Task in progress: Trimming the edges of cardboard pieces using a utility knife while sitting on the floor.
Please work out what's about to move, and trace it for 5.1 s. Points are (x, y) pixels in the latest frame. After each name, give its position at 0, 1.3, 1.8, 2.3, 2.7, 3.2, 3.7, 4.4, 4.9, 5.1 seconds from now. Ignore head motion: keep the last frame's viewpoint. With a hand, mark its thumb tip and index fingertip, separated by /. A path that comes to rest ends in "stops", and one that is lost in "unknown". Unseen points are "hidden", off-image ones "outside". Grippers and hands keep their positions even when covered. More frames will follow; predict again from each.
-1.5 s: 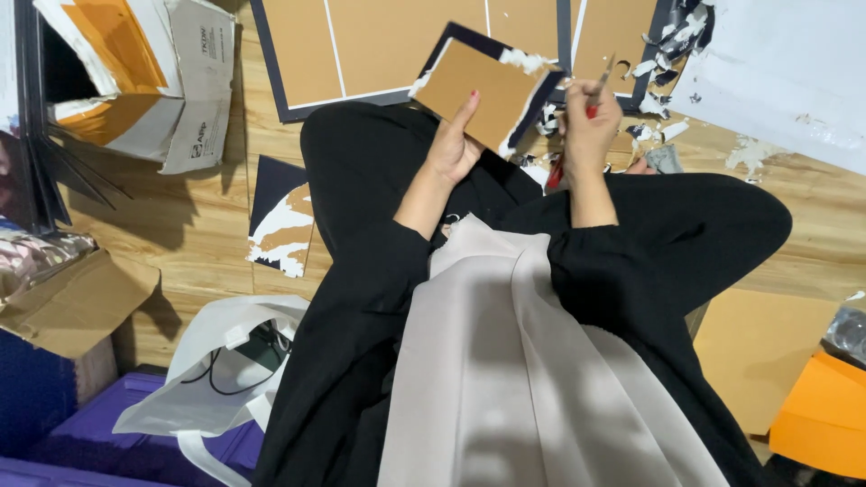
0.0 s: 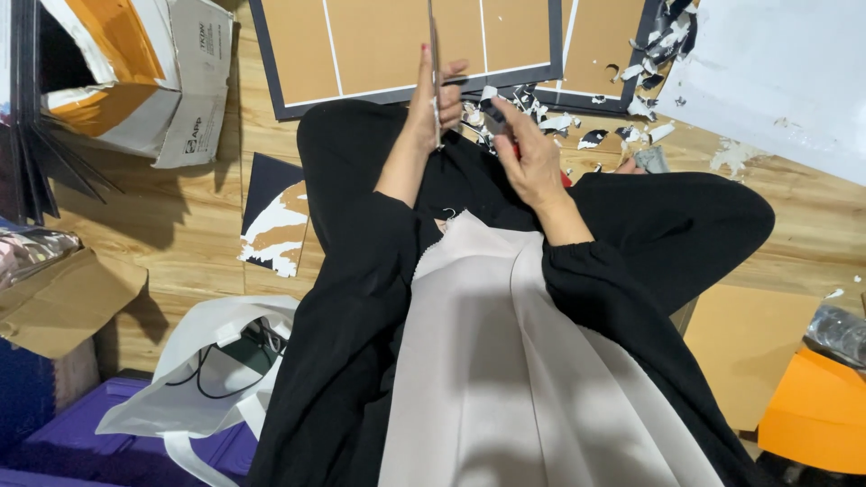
small brown cardboard piece with torn navy paper covering: (434, 70) (408, 68) (402, 66) (403, 72) (407, 66) (422, 66) (411, 70) (400, 63) (415, 68) (409, 67)
red utility knife: (528, 146) (492, 175) (486, 174) (492, 172) (482, 175) (480, 178) (505, 167) (503, 158) (517, 149) (570, 125)
left hand: (417, 52)/(467, 65) (407, 79)/(414, 29) (407, 76)/(411, 37) (413, 75)/(408, 48) (415, 72)/(420, 40) (419, 76)/(432, 33) (394, 75)/(426, 26) (396, 81)/(407, 20) (407, 84)/(432, 23) (397, 82)/(430, 25)
right hand: (498, 136)/(498, 100) (460, 161)/(449, 132) (446, 161)/(436, 131) (455, 155)/(444, 126) (456, 155)/(442, 131) (456, 151)/(438, 136) (500, 120)/(489, 99) (476, 139)/(476, 101) (504, 110)/(501, 86) (559, 88)/(561, 61)

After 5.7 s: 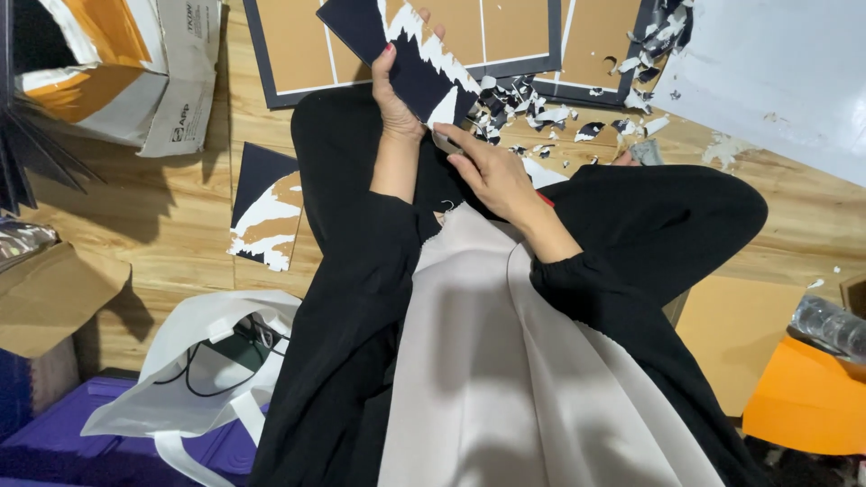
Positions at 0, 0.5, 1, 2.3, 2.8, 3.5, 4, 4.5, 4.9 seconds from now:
left hand: (390, 55)/(412, 13) (389, 56)/(410, 15) (390, 56)/(409, 15) (391, 57)/(415, 16) (390, 55)/(417, 17) (393, 48)/(430, 22) (388, 50)/(423, 24) (386, 54)/(406, 25) (376, 58)/(405, 25)
right hand: (454, 160)/(441, 128) (449, 159)/(438, 127) (450, 152)/(438, 128) (470, 136)/(459, 108) (451, 158)/(439, 127) stops

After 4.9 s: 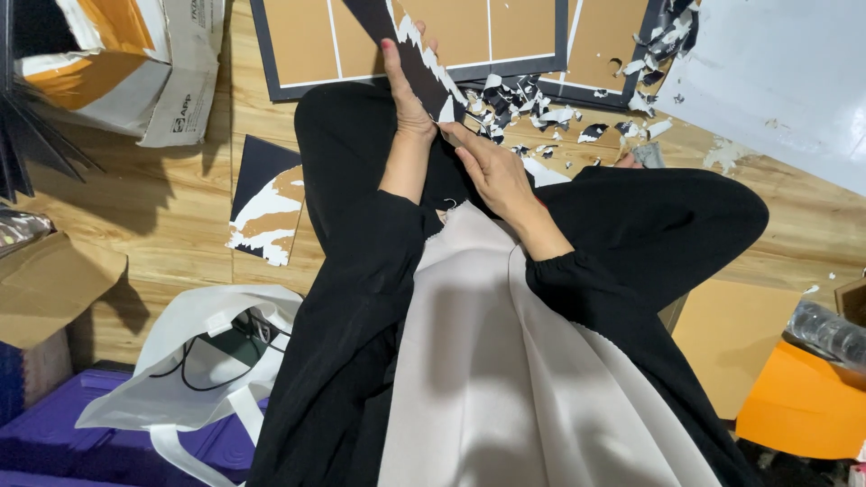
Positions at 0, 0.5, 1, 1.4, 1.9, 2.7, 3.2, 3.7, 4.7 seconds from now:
small brown cardboard piece with torn navy paper covering: (409, 49) (469, 57) (509, 73) (511, 78) (479, 70) (425, 39) (423, 35) (424, 39) (431, 38)
red utility knife: (490, 166) (548, 133) (557, 96) (544, 88) (589, 103) (526, 139) stops
left hand: (384, 53)/(413, 21) (442, 46)/(443, 34) (486, 63)/(486, 41) (494, 69)/(495, 49) (443, 68)/(440, 57) (397, 48)/(416, 37) (398, 51)/(410, 35) (401, 52)/(413, 37) (417, 53)/(427, 54)
right hand: (460, 151)/(448, 126) (529, 103)/(529, 71) (520, 63)/(534, 16) (529, 54)/(527, 18) (576, 66)/(576, 31) (498, 127)/(498, 91) (492, 135)/(484, 98) (488, 133)/(482, 99) (505, 119)/(498, 87)

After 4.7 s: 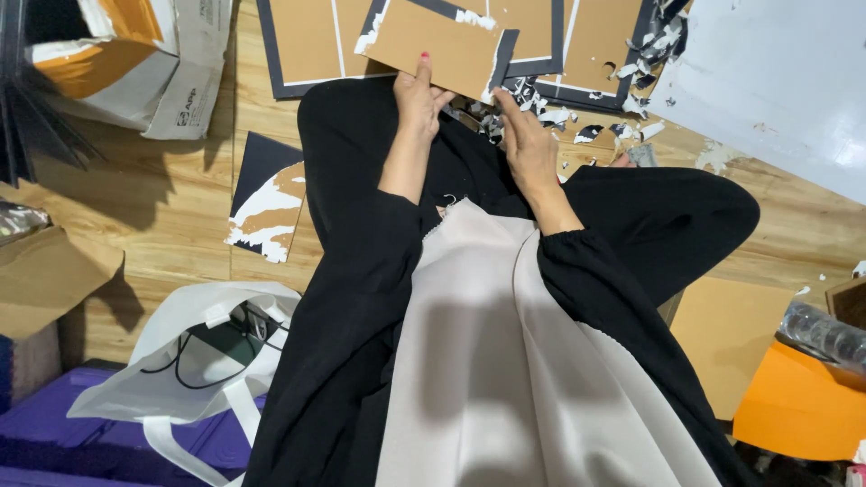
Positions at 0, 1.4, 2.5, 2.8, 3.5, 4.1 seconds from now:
small brown cardboard piece with torn navy paper covering: (436, 43) (452, 53) (447, 53) (447, 53) (445, 49) (433, 63)
red utility knife: (524, 145) (538, 152) (529, 155) (528, 155) (584, 123) (530, 137)
left hand: (422, 58)/(432, 60) (438, 57)/(443, 59) (430, 52)/(445, 72) (430, 51)/(442, 79) (432, 54)/(441, 82) (460, 87)/(458, 73)
right hand: (506, 121)/(500, 90) (505, 139)/(494, 113) (497, 149)/(487, 115) (493, 150)/(485, 115) (594, 85)/(605, 57) (508, 120)/(519, 81)

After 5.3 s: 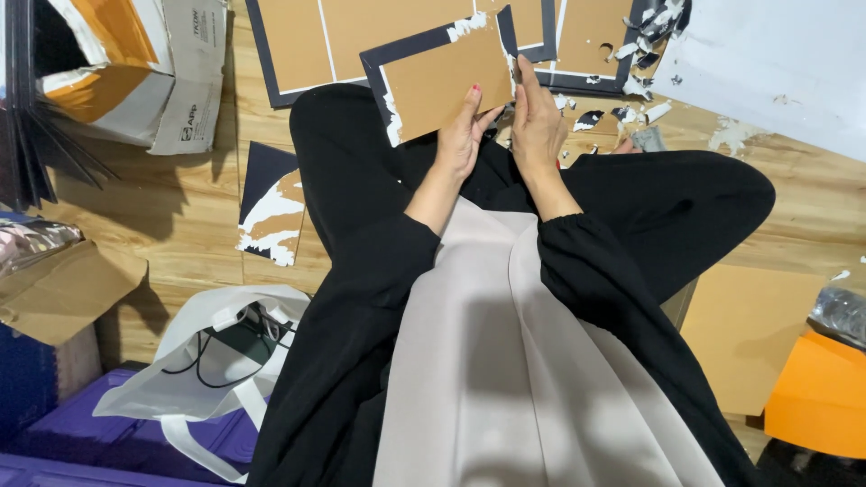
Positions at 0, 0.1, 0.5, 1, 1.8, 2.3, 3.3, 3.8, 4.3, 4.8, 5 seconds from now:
small brown cardboard piece with torn navy paper covering: (440, 76) (442, 75) (448, 83) (437, 76) (427, 72) (434, 68) (434, 49) (415, 59) (422, 51) (427, 54) (430, 63)
red utility knife: (532, 122) (533, 120) (576, 107) (530, 118) (526, 119) (536, 121) (533, 128) (547, 118) (513, 146) (504, 148) (530, 135)
left hand: (475, 93)/(482, 82) (476, 93)/(483, 82) (476, 104)/(483, 96) (469, 97)/(476, 86) (459, 92)/(465, 80) (461, 92)/(472, 79) (457, 78)/(471, 68) (398, 72)/(429, 76) (420, 66)/(444, 59) (422, 67)/(447, 66) (416, 83)/(443, 89)
right hand: (521, 89)/(523, 59) (525, 88)/(527, 58) (577, 62)/(583, 40) (516, 96)/(517, 64) (506, 105)/(515, 67) (528, 88)/(523, 60) (542, 83)/(523, 59) (567, 74)/(555, 51) (504, 118)/(489, 84) (494, 115)/(476, 88) (546, 85)/(542, 57)

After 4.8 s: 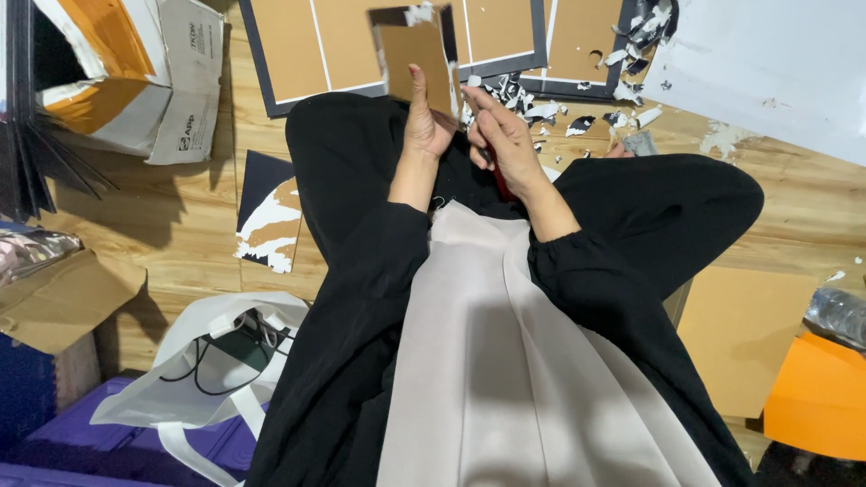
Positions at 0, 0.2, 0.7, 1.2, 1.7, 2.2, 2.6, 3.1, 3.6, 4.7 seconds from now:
red utility knife: (492, 146) (519, 134) (519, 125) stops
left hand: (412, 71)/(437, 70) (406, 86)/(432, 92) (417, 72)/(430, 61) (427, 74)/(437, 82) (441, 79)/(451, 86) (447, 84)/(455, 91) (450, 88)/(456, 91) (444, 86)/(454, 89) (455, 89)/(465, 89) (457, 93)/(460, 99)
right hand: (481, 113)/(464, 88) (531, 84)/(528, 58) (509, 96)/(515, 61) (496, 110)/(495, 69) (497, 109)/(496, 72) (492, 114)/(489, 78) (504, 97)/(501, 69) (494, 117)/(492, 78) (496, 104)/(496, 74) (506, 107)/(505, 73)

